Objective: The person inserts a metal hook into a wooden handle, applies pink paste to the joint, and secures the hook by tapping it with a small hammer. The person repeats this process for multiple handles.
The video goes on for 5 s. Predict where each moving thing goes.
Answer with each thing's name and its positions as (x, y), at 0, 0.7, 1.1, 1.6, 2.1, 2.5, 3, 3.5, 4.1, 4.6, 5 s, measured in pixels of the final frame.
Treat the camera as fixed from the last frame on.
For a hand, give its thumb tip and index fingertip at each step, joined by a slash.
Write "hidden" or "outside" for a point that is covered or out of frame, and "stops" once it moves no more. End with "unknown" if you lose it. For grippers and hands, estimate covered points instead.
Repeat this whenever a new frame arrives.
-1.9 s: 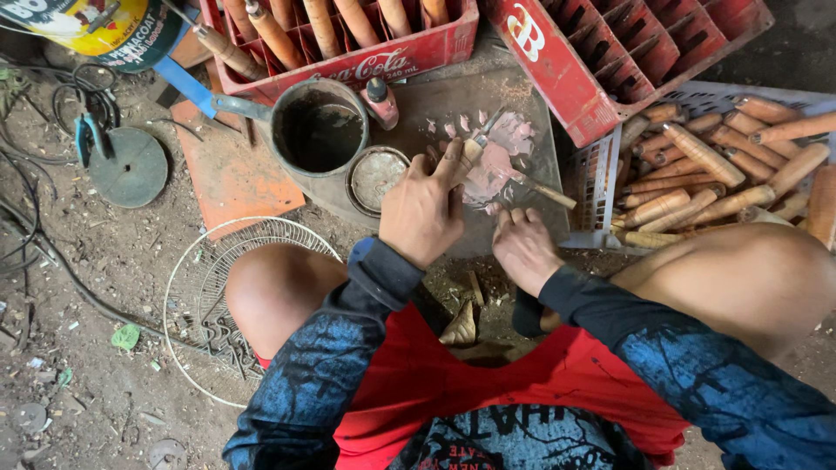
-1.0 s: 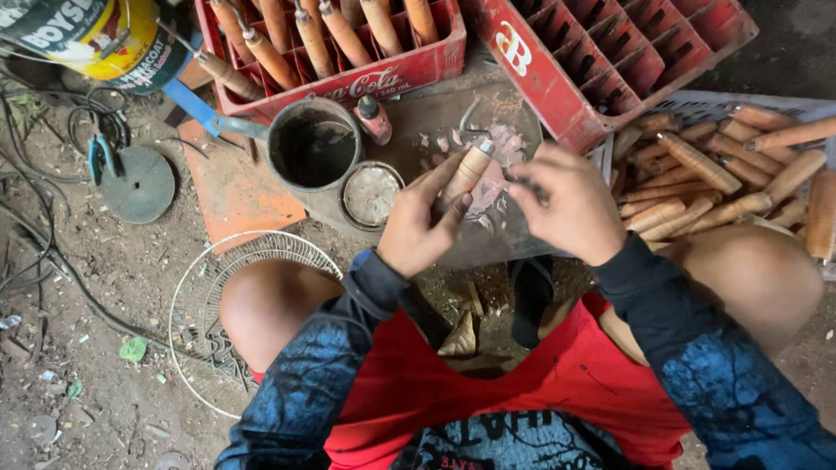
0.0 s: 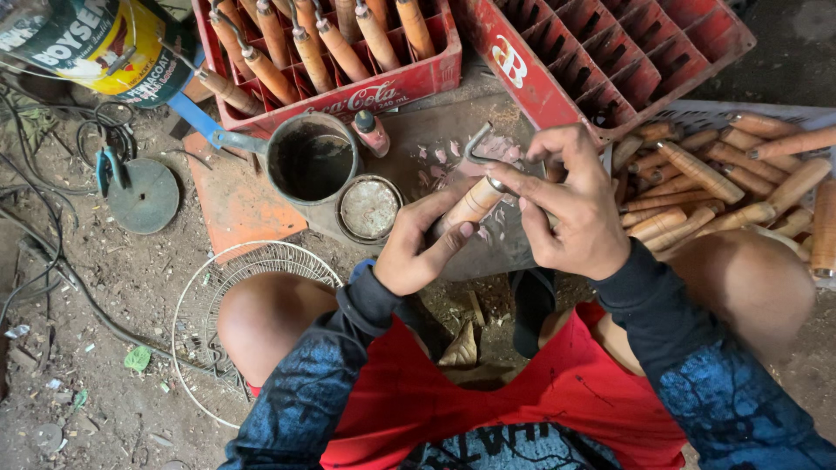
wooden handle with metal hook: (475, 204) (473, 201) (468, 196) (466, 195) (463, 217) (457, 221) (457, 213) (469, 199) (463, 199) stops
left hand: (469, 229)/(480, 191) (467, 228)/(476, 183) (461, 222)/(472, 175) (461, 223)/(469, 172) (451, 222)/(483, 206) (435, 222)/(492, 202) (445, 221)/(479, 198) (453, 214)/(453, 187) (447, 214)/(446, 191) stops
right hand: (528, 198)/(490, 167) (536, 197)/(498, 174) (542, 196)/(504, 173) (538, 199)/(504, 171) (532, 220)/(503, 177) (530, 231)/(499, 179) (535, 210)/(520, 170) (514, 221)/(493, 194) (520, 220)/(499, 193) (526, 220)/(507, 194) (527, 213)/(513, 188)

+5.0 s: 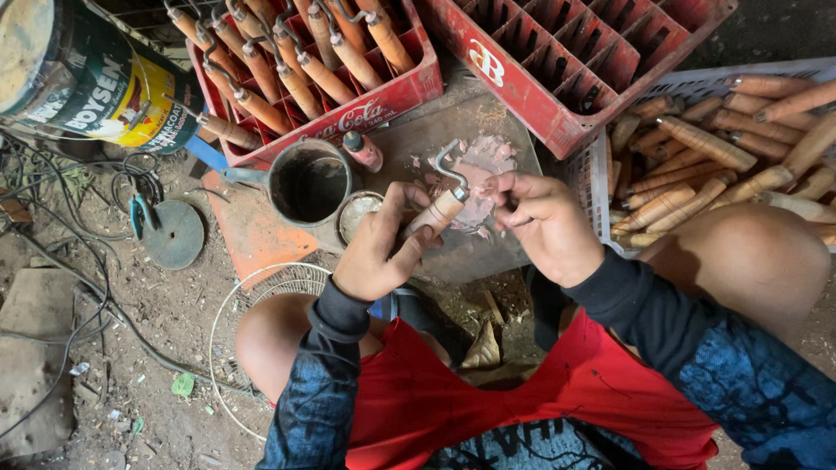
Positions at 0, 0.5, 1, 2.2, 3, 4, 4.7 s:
wooden handle with metal hook: (441, 211) (378, 183) (259, 178) (437, 233) (448, 246) (449, 245) (446, 234)
left hand: (426, 230)/(423, 205) (378, 205)/(354, 176) (272, 198)/(233, 180) (427, 241)/(439, 216) (436, 241)/(459, 229) (437, 241)/(458, 228) (457, 251)/(441, 222)
right hand: (514, 215)/(496, 192) (476, 182)/(464, 155) (297, 197)/(287, 190) (543, 231)/(482, 205) (548, 231)/(482, 201) (544, 229)/(482, 206) (536, 232)/(472, 203)

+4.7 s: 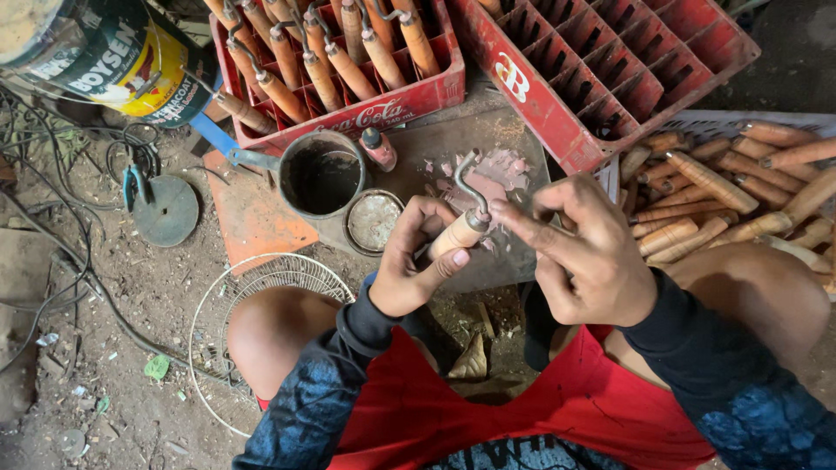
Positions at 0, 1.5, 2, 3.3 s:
left hand: (466, 256)/(453, 225) (452, 248)/(458, 218) (440, 244)/(464, 228) (462, 254)/(457, 223)

